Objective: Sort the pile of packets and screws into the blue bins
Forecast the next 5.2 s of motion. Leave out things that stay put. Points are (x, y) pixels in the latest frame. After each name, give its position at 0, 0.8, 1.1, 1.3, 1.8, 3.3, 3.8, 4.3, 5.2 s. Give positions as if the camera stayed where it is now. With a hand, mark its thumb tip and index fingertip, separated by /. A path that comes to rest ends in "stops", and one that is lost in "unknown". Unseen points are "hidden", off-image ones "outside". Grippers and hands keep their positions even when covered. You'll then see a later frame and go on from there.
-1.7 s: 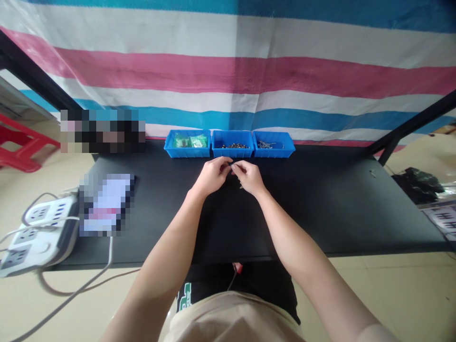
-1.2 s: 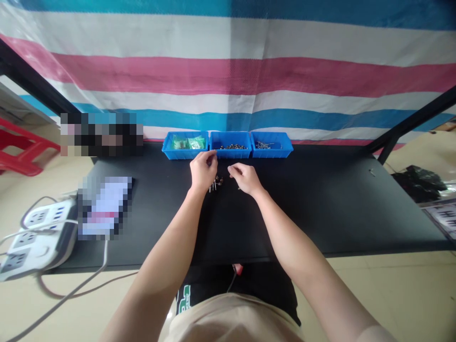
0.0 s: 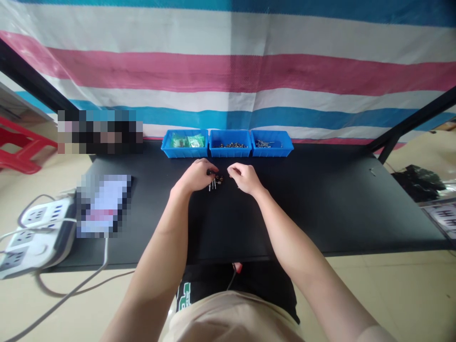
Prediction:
small dark screw: (217, 174) (228, 163) (230, 166) (232, 164) hidden hidden hidden hidden hidden
left hand: (212, 175)/(220, 172) (225, 167)/(228, 165) (228, 168)/(230, 166) (231, 167)/(234, 164) (218, 157)/(218, 142) (223, 166)/(225, 160) (232, 167)/(235, 164) (224, 160)/(227, 160) (224, 164)/(227, 153)
right hand: (228, 169)/(227, 175) (230, 166)/(227, 161) (231, 164)/(229, 167) (231, 162)/(231, 167) (231, 163)/(230, 167) (229, 166)/(227, 166) (233, 163)/(234, 164) (235, 163)/(231, 162) (229, 170)/(227, 169)

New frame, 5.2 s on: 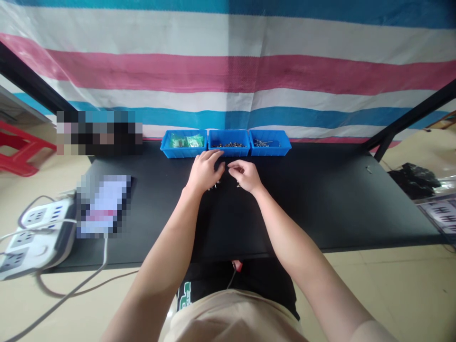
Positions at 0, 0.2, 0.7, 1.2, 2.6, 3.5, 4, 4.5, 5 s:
small dark screw: hidden (220, 176) (218, 179) (234, 160) hidden hidden hidden hidden hidden
left hand: (223, 163)/(225, 152) (216, 158)/(219, 155) (218, 159)/(219, 157) (232, 167)/(236, 160) (206, 157)/(207, 140) (222, 173)/(222, 173) (227, 167)/(229, 166) (217, 155)/(212, 135) (218, 161)/(212, 139)
right hand: (228, 170)/(226, 168) (222, 179)/(218, 176) (220, 180)/(218, 182) (231, 160)/(232, 158) (231, 162)/(231, 163) (227, 170)/(224, 168) (228, 165)/(227, 170) stops

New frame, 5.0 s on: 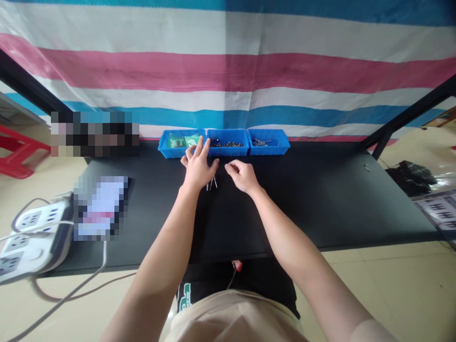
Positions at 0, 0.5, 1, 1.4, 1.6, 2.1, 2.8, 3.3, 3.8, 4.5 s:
long silver screw: (215, 182) (215, 182) (215, 180) (217, 172) (221, 166) (246, 147) hidden hidden hidden hidden
long silver screw: hidden hidden hidden (218, 180) (218, 180) (218, 180) (220, 177) (225, 169) (224, 166) (256, 144)
left hand: (217, 161)/(211, 139) (213, 174)/(208, 175) (214, 180)/(212, 182) (221, 164)/(217, 170) (224, 159)/(219, 166) (224, 164)/(223, 163) (220, 182)/(217, 178) (223, 171)/(222, 173) (220, 162)/(221, 159) (226, 161)/(225, 154)
right hand: (225, 165)/(225, 171) (222, 175)/(221, 173) (236, 167)/(230, 168) (225, 174)/(222, 173) (223, 172)/(224, 175) (244, 152)/(242, 157) (251, 152)/(248, 151) (227, 169)/(223, 168) (224, 170)/(226, 173) (253, 148)/(250, 155)

